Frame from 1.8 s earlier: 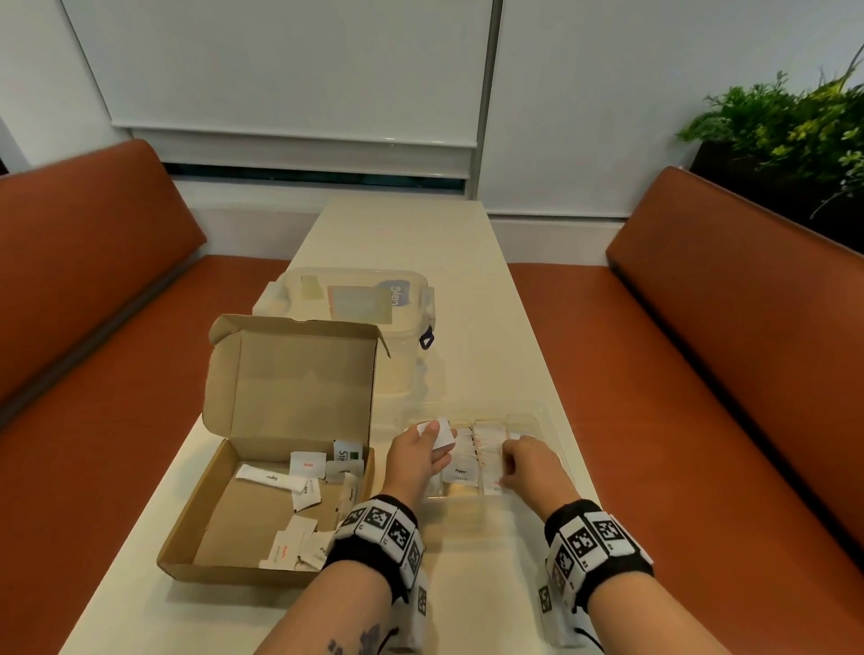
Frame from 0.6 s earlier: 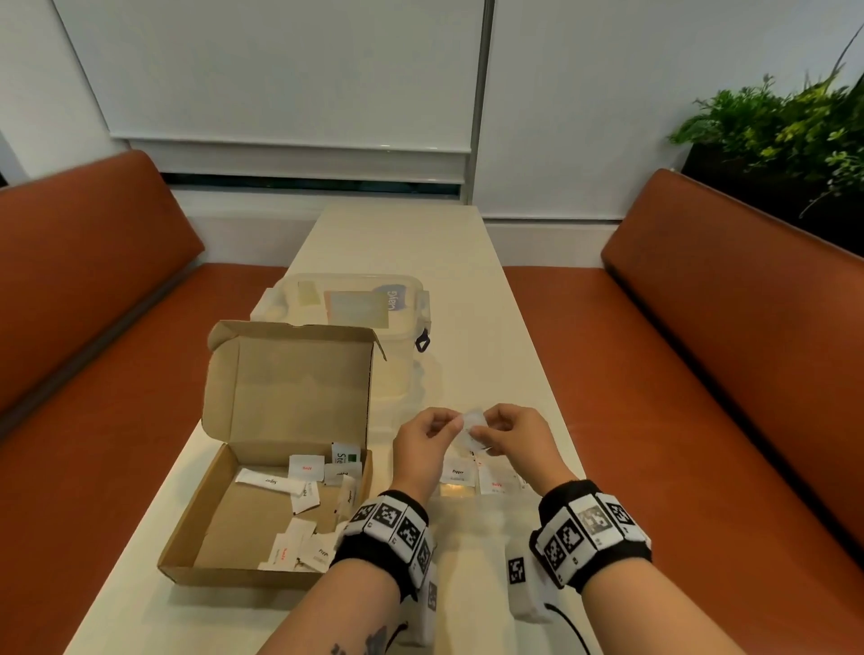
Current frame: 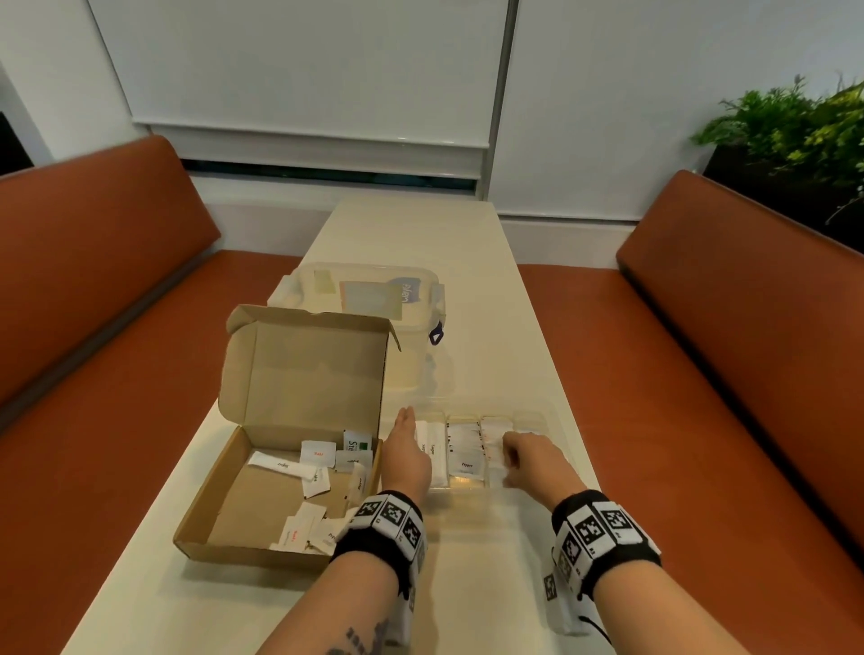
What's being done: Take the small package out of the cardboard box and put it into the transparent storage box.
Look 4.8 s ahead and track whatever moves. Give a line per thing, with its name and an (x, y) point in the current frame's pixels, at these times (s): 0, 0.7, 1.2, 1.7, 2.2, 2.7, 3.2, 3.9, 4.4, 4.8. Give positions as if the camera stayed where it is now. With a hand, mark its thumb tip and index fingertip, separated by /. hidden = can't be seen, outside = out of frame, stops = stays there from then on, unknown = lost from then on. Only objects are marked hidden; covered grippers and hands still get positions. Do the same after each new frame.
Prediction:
bunch of white sachets: (309, 529) (309, 529) (309, 529) (335, 537) (321, 513) (309, 489) (297, 467) (273, 474) (283, 472) (269, 477)
left hand: (400, 460)/(406, 405) (403, 405)/(414, 410) (318, 539)/(317, 491) (329, 543)/(338, 520) (335, 547)/(334, 532) (329, 549)/(339, 537) (312, 469)/(310, 457) (288, 467)/(299, 453) (300, 468)/(306, 455) (278, 481)/(297, 446)
right hand: (506, 480)/(510, 468) (435, 427)/(446, 433) (352, 476)/(342, 484) (361, 486)/(345, 493) (351, 496)/(353, 479) (354, 493)/(353, 479) (343, 481)/(338, 477) (323, 537)/(333, 534) (326, 540)/(312, 535) (323, 512)/(320, 502)

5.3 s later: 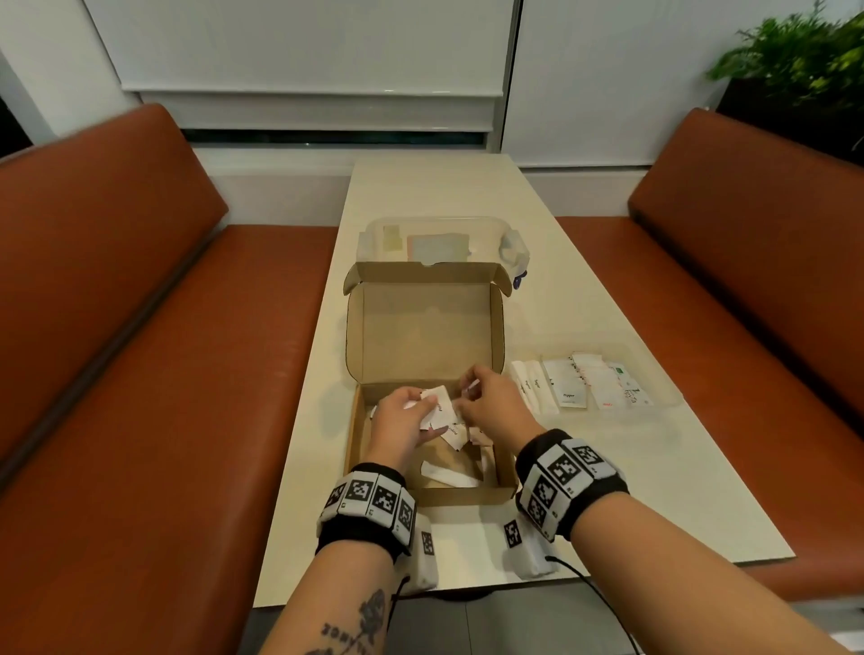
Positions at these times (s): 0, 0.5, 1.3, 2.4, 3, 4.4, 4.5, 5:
bunch of white sachets: (435, 408) (411, 405) (424, 406) (477, 387) (538, 358) (516, 330) (516, 329) (529, 338)
white stick sachet: hidden hidden hidden hidden (598, 329) (540, 371) (537, 372) hidden
left hand: (432, 398)/(431, 398) (401, 411)/(420, 391) (424, 394)/(426, 403) (478, 370)/(473, 371) (539, 348)/(530, 343) (523, 323)/(525, 316) (522, 322)/(525, 315) (522, 331)/(534, 318)
right hand: (459, 401)/(458, 390) (442, 449)/(448, 441) (470, 421)/(470, 406) (479, 384)/(479, 375) (602, 322)/(600, 322) (533, 384)/(535, 376) (530, 382)/(530, 378) (527, 390)/(524, 366)

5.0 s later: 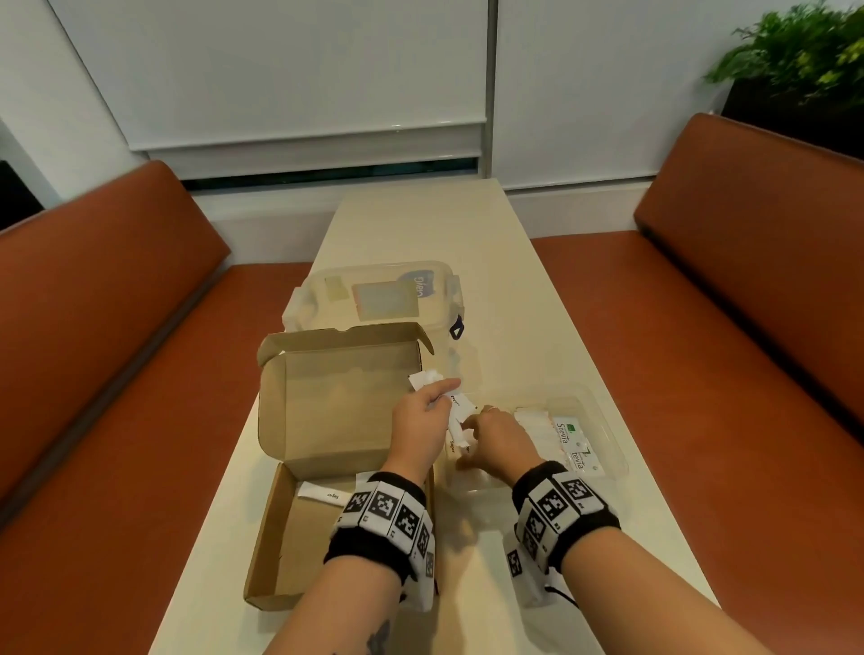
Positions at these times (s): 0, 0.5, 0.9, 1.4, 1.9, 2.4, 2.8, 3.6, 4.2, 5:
bunch of white sachets: (450, 402) (468, 405) (465, 424) (439, 430) (448, 423) (419, 399) (415, 398) (487, 438) (491, 421) (499, 427)
white stick sachet: hidden hidden hidden hidden hidden hidden hidden (516, 413) (512, 417) (508, 391)
small white square sachet: hidden (482, 407) (510, 440) hidden hidden hidden hidden hidden hidden hidden
left hand: (441, 395)/(457, 378) (470, 402)/(477, 373) (460, 412)/(457, 386) (446, 444)/(445, 415) (445, 428)/(452, 398) (425, 413)/(435, 386) (423, 410)/(431, 380) (482, 421)/(489, 413) (491, 398)/(501, 407) (507, 401)/(511, 403)
right hand: (457, 457)/(459, 426) (487, 408)/(492, 402) (511, 442)/(512, 441) (514, 447)/(506, 453) (473, 447)/(488, 458) (423, 519)/(435, 536) (416, 512)/(425, 530) (534, 401)/(525, 399) (514, 408)/(513, 398) (505, 373)/(511, 369)

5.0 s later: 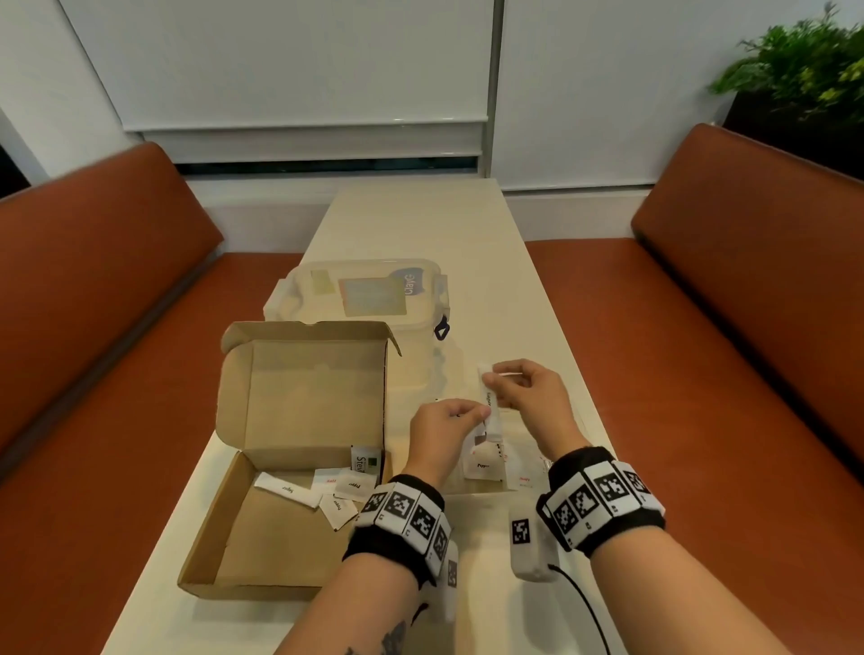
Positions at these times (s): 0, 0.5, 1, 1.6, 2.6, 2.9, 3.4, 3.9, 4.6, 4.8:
bunch of white sachets: (477, 432) (421, 405) (425, 411) (469, 423) (443, 437) (439, 439) (442, 440) (461, 436) (448, 431) (437, 433)
white stick sachet: (489, 396) (452, 445) hidden hidden hidden hidden hidden hidden hidden hidden
small white square sachet: hidden hidden hidden (479, 411) (476, 454) (477, 462) (475, 459) hidden hidden hidden
small white square sachet: hidden hidden hidden hidden hidden hidden hidden (462, 428) (479, 438) (478, 461)
left hand: (487, 406)/(490, 408) (410, 402)/(420, 383) (416, 411)/(419, 375) (473, 418)/(434, 369) (429, 419)/(444, 400) (425, 422)/(434, 399) (432, 430)/(436, 401) (477, 447)/(456, 388) (456, 425)/(455, 406) (427, 432)/(432, 397)
right hand: (486, 377)/(493, 373) (458, 437)/(455, 432) (440, 450)/(444, 424) (488, 402)/(486, 406) (478, 453)/(482, 452) (479, 458)/(483, 461) (488, 461)/(494, 455) (463, 422)/(463, 419) (487, 435)/(488, 437) (479, 457)/(479, 459)

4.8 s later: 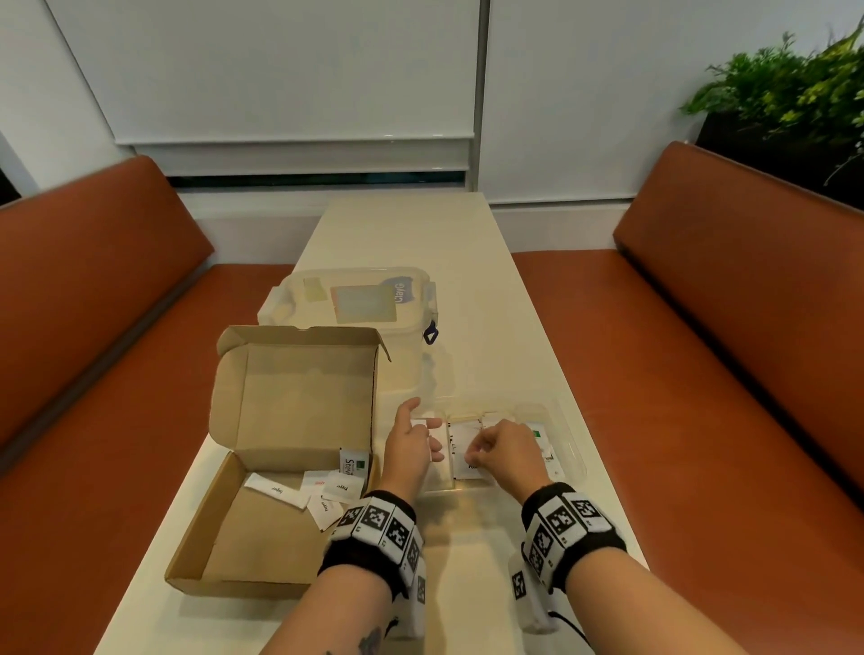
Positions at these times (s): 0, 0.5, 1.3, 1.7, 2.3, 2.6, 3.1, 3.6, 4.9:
bunch of white sachets: (427, 432) (425, 442) (465, 451) (473, 458) (464, 456) (464, 457) (459, 458) (496, 425) (506, 473)
small white sachet with red print: hidden hidden (494, 421) (497, 431) (505, 460) (505, 463) (503, 460) hidden hidden
left hand: (417, 431)/(421, 398) (420, 443)/(423, 402) (472, 426)/(473, 419) (485, 437)/(490, 434) (451, 447)/(467, 425) (451, 449)/(467, 427) (450, 441)/(457, 418) (493, 422)/(474, 391) (509, 486)/(501, 482)
right hand: (467, 455)/(467, 457) (483, 459)/(477, 455) (500, 426)/(509, 429) (503, 436)/(496, 413) (525, 453)/(514, 455) (516, 462)/(519, 461) (512, 467)/(516, 465) (495, 424)/(497, 414) (517, 472)/(522, 466)

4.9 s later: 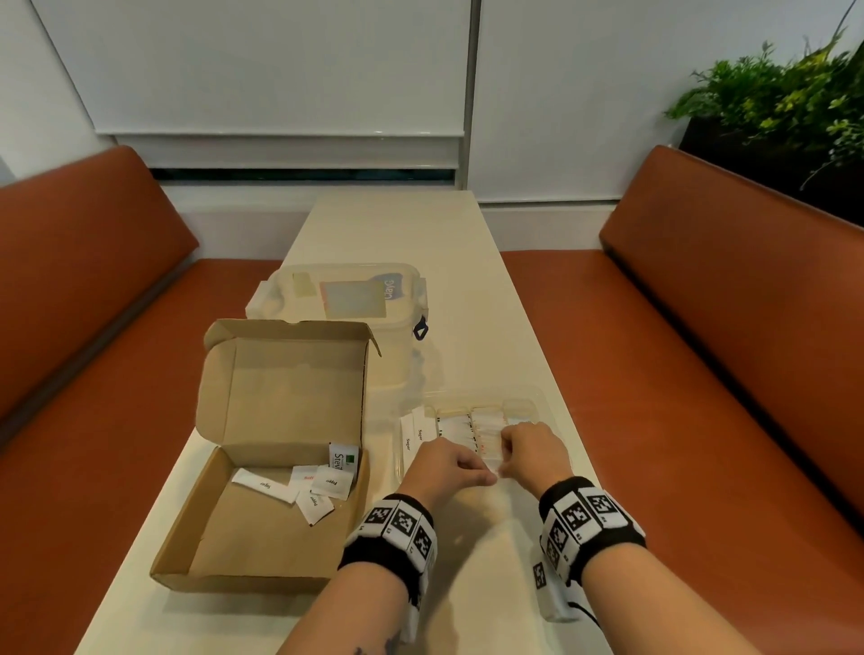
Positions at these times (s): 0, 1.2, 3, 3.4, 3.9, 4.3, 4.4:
long white stick sachet: (265, 485) (265, 485) (265, 485) (265, 485) (259, 470) (255, 459) (255, 447)
bunch of white and green sachets: (324, 482) (348, 466) (265, 451) (237, 454) (214, 467) (209, 464) (229, 479)
left hand: (497, 478)/(490, 475) (337, 472)/(338, 467) (265, 433)/(276, 440) (242, 452)/(239, 447) (213, 469)/(220, 457) (194, 475)/(219, 442) (212, 469)/(243, 451)
right hand: (505, 465)/(510, 459) (360, 480)/(357, 475) (288, 445)/(285, 440) (272, 477)/(275, 460) (269, 479)/(277, 480) (277, 465)/(275, 463) (270, 458)/(267, 449)

